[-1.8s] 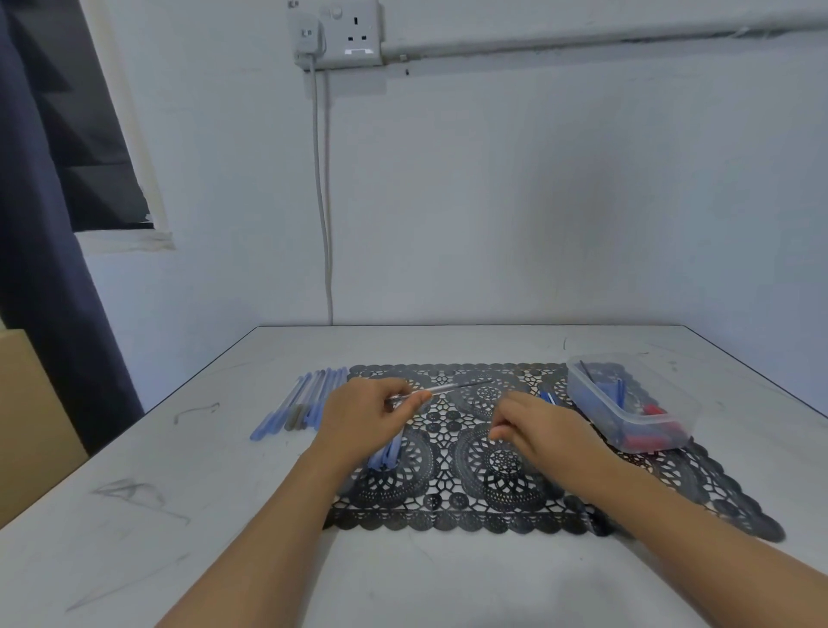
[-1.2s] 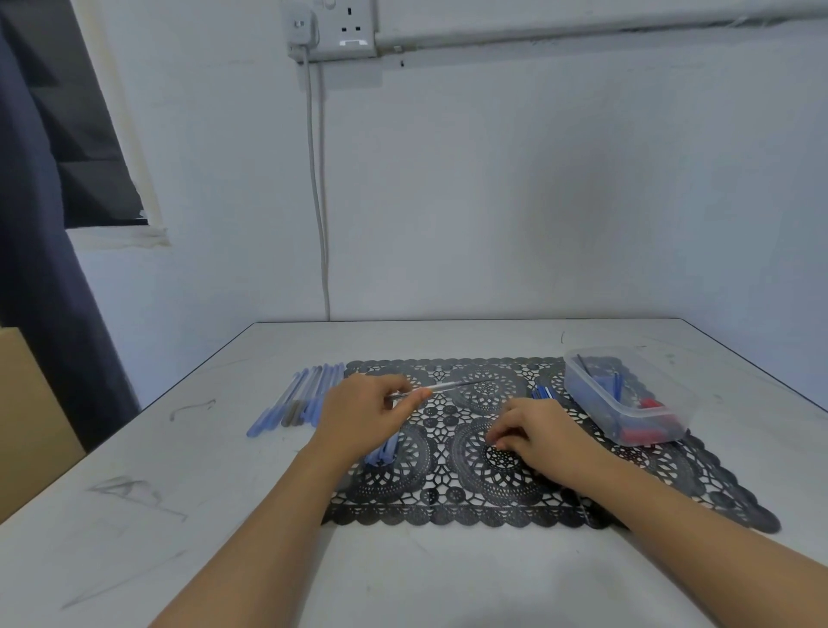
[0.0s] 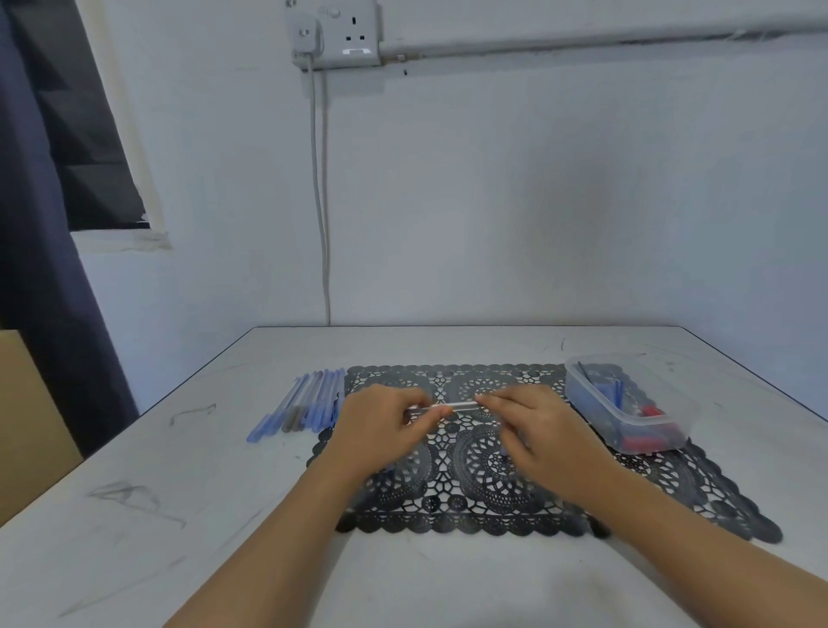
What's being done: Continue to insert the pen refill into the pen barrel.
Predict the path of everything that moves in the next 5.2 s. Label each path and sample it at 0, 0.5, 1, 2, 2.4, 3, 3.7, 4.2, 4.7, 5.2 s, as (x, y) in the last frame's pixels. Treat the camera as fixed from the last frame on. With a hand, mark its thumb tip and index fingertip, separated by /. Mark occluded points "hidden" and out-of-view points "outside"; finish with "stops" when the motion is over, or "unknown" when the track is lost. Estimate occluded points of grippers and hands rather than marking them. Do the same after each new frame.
clear pen barrel with blue cap: (427, 409) (428, 411) (423, 407) (430, 419) (430, 419) (423, 403) (429, 403) (429, 393) (433, 393) (439, 400)
thin dark pen refill: (463, 405) (486, 408) (518, 399) hidden hidden hidden hidden hidden hidden hidden
thin black pen refill: (585, 372) (585, 372) (585, 372) (585, 372) (585, 372) (585, 372) (590, 375) (596, 339) (528, 376) hidden
left hand: (451, 401)/(437, 415) (450, 403)/(437, 415) (444, 398)/(428, 413) (450, 411)/(434, 421) (448, 410)/(437, 420) (427, 399)/(431, 414) (430, 405)/(434, 417) (430, 393)/(434, 402) (436, 392)/(436, 396) (443, 395)/(448, 390)
right hand: (503, 420)/(477, 398) (510, 420)/(499, 407) (567, 403)/(542, 392) (555, 422)/(533, 431) (558, 421)/(530, 426) (603, 356)/(599, 348) (575, 373)/(615, 411) (608, 347)/(581, 327) (558, 397)/(529, 374) (554, 419)/(490, 365)

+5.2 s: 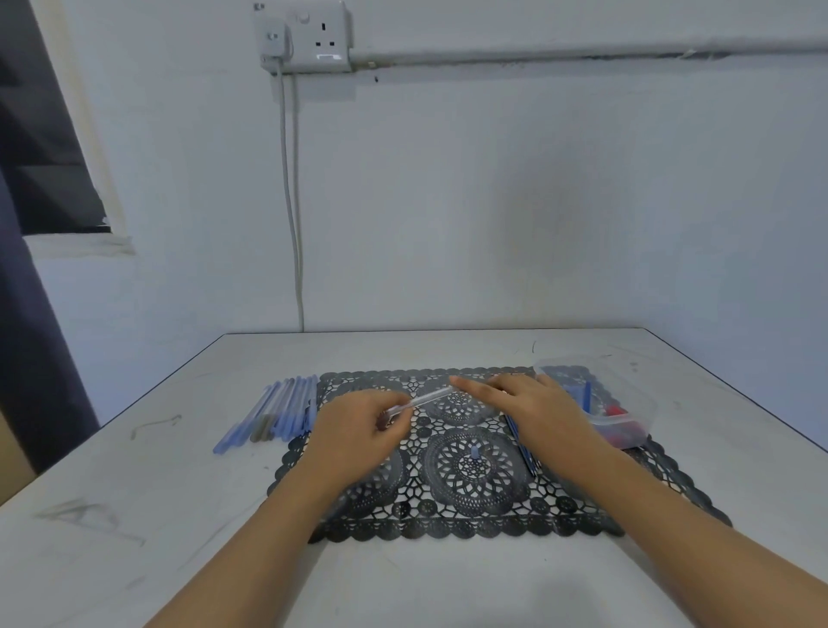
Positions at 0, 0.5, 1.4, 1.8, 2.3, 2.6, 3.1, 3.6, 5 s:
clear pen barrel with blue cap: (409, 405) (413, 408) (417, 413) (417, 411) (423, 412) (430, 416) (430, 416) (428, 418) (419, 411)
small blue pen tip: (475, 451) (475, 451) (475, 451) (475, 451) (475, 451) (475, 451) (475, 451) (475, 451) (470, 401)
thin black pen refill: hidden hidden hidden (481, 392) (460, 403) (452, 411) (450, 411) (447, 412) (439, 405)
left hand: (413, 400)/(418, 395) (419, 406)/(425, 399) (423, 410)/(431, 403) (425, 409)/(430, 396) (427, 412)/(433, 407) (430, 416)/(437, 413) (434, 417)/(440, 414) (431, 420)/(438, 416) (419, 411)/(426, 407)
right hand: (522, 421)/(459, 370) (523, 422)/(461, 374) (512, 420)/(462, 386) (490, 392)/(493, 387) (486, 411)/(490, 397) (484, 414)/(469, 398) (483, 409)/(459, 392) (476, 408)/(459, 392) (477, 404)/(464, 391)

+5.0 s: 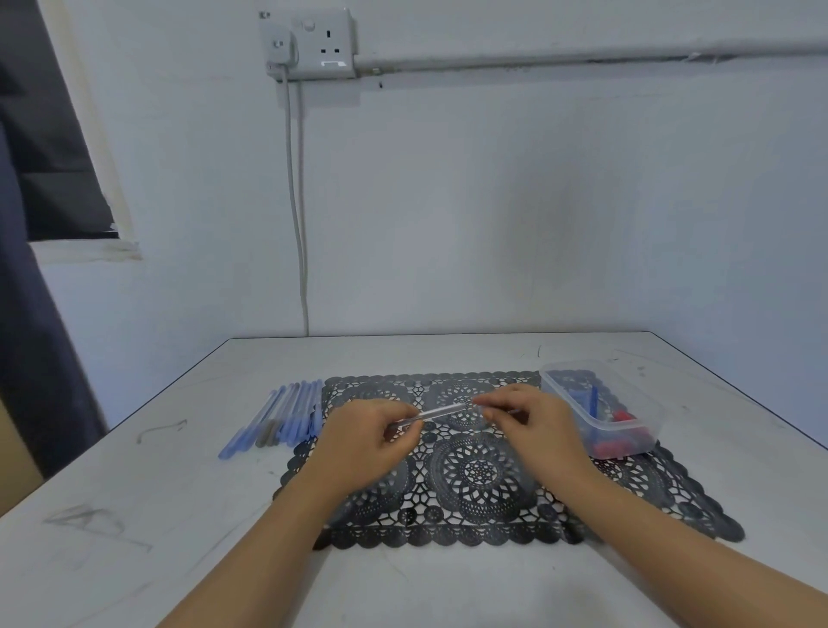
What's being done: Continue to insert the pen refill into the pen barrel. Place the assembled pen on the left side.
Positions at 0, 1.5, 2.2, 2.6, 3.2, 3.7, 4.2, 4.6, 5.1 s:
clear pen barrel with blue cap: (424, 416) (435, 418) (438, 418) (436, 415) (414, 396) (282, 366) (233, 417) (244, 416) (240, 418)
left hand: (425, 416)/(432, 412) (435, 421)/(442, 420) (438, 422)/(446, 417) (436, 418)/(443, 408) (404, 403)/(410, 389) (272, 384)/(274, 360) (223, 443)/(225, 422) (234, 433)/(239, 420) (244, 427)/(240, 406)
right hand: (483, 409)/(470, 396) (479, 398)/(476, 412) (485, 395)/(481, 416) (480, 397)/(479, 416) (453, 429)/(448, 425) (435, 494)/(425, 432) (435, 496)/(423, 434) (434, 495)/(423, 434) (422, 476)/(423, 438)

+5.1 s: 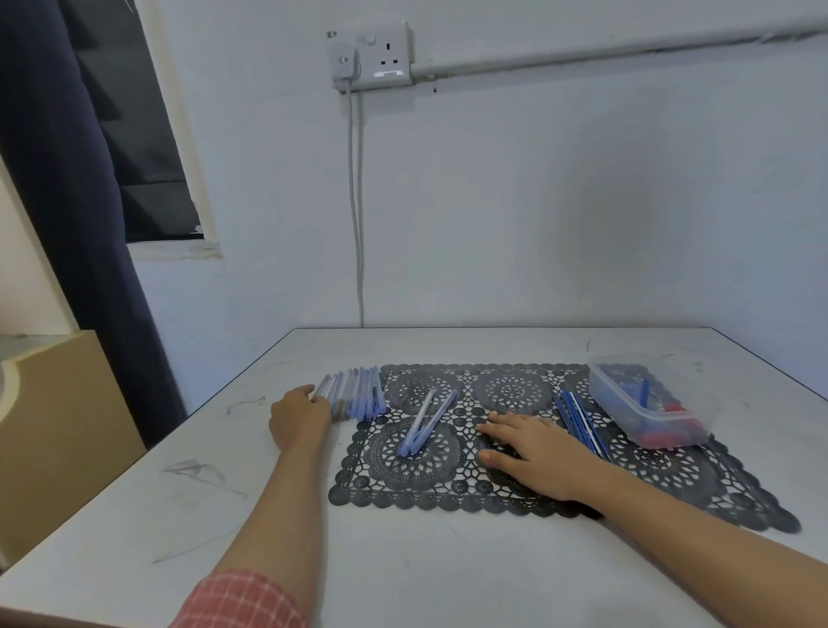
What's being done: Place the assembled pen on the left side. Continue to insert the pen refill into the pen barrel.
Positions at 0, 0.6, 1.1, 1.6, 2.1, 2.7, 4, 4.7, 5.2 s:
translucent blue pen barrel: (432, 422) (429, 430) (464, 435) (478, 380) (473, 398) (482, 409) (477, 410) (469, 405) (469, 403)
small translucent blue pen tip: (454, 392) hidden hidden (497, 358) (517, 391) hidden (527, 411) (509, 405) (506, 404)
left hand: (314, 404)/(310, 386) (314, 406)/(309, 388) (359, 377)/(366, 370) (464, 387)/(457, 416) (485, 397)/(462, 410) (496, 409)/(441, 425) (490, 407)/(434, 423) (479, 405)/(423, 419) (472, 402)/(420, 417)
right hand: (474, 452)/(474, 421) (434, 393)/(448, 404) (443, 402)/(451, 402) (478, 378)/(485, 364) (502, 393)/(499, 392) (513, 404)/(509, 407) (511, 413)/(497, 381) (505, 407)/(493, 393) (508, 411)/(502, 401)

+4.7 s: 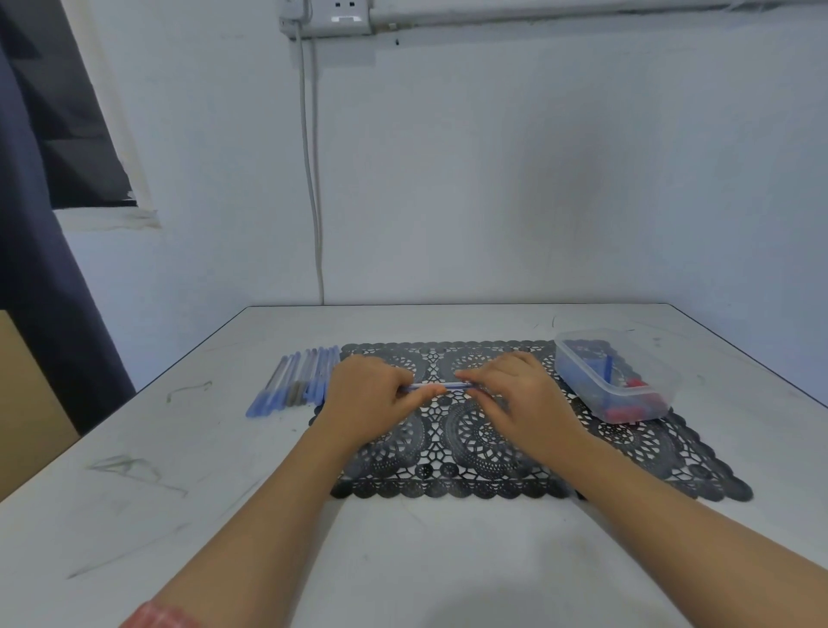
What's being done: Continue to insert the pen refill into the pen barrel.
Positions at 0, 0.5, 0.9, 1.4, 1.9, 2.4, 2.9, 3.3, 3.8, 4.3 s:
translucent blue pen barrel: (433, 386) (433, 383) (431, 381) (433, 378) (421, 376) (406, 371) (406, 371) (406, 371) (412, 382) (416, 382)
small translucent blue pen tip: (475, 385) (472, 383) (470, 380) (472, 377) (491, 365) (499, 374) (493, 413) (492, 411) hidden hidden
left hand: (443, 385)/(384, 401) (436, 382)/(381, 400) (436, 378)/(381, 400) (436, 373)/(386, 398) (430, 372)/(379, 397) (415, 368)/(365, 393) (416, 369)/(366, 394) (417, 369)/(368, 395) (430, 380)/(378, 401) (432, 381)/(380, 401)
right hand: (471, 386)/(459, 372) (474, 390)/(468, 380) (478, 383)/(465, 377) (482, 377)/(465, 371) (493, 363)/(469, 335) (493, 367)/(498, 368) (488, 409)/(481, 405) (486, 404)/(479, 397) (499, 380)/(466, 354) (480, 392)/(470, 377)

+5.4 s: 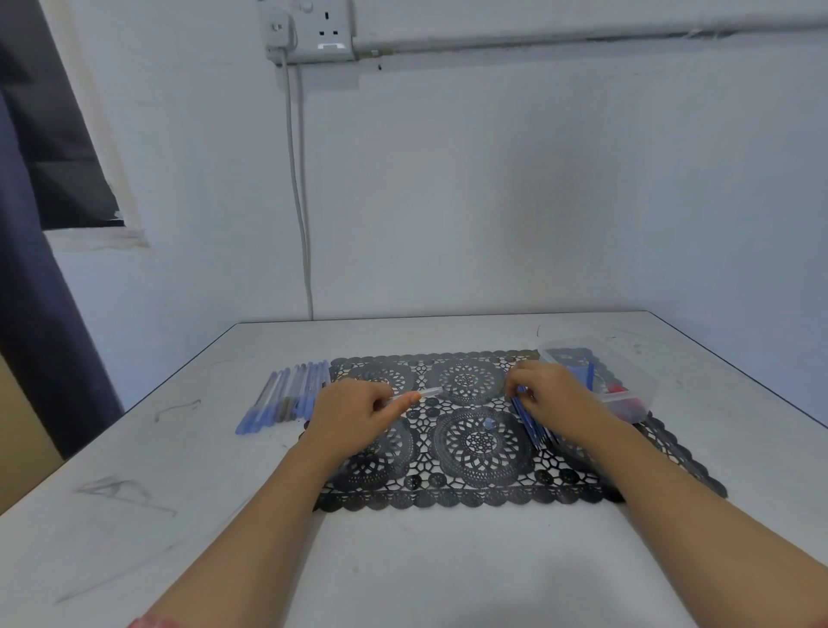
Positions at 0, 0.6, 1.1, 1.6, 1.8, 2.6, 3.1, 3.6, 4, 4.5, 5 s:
long blue pen refill: hidden hidden hidden hidden hidden hidden (597, 345) (571, 308) (563, 338) (553, 379) (550, 382)
right hand: (524, 391)/(511, 399) (509, 398)/(483, 402) (523, 394)/(506, 407) (587, 340)/(574, 340) (601, 376)/(587, 379) (599, 381)/(602, 387) (599, 376)/(598, 383) (565, 336)/(552, 325) (533, 368)/(496, 343) (499, 404)/(450, 373) (494, 394)/(452, 373)

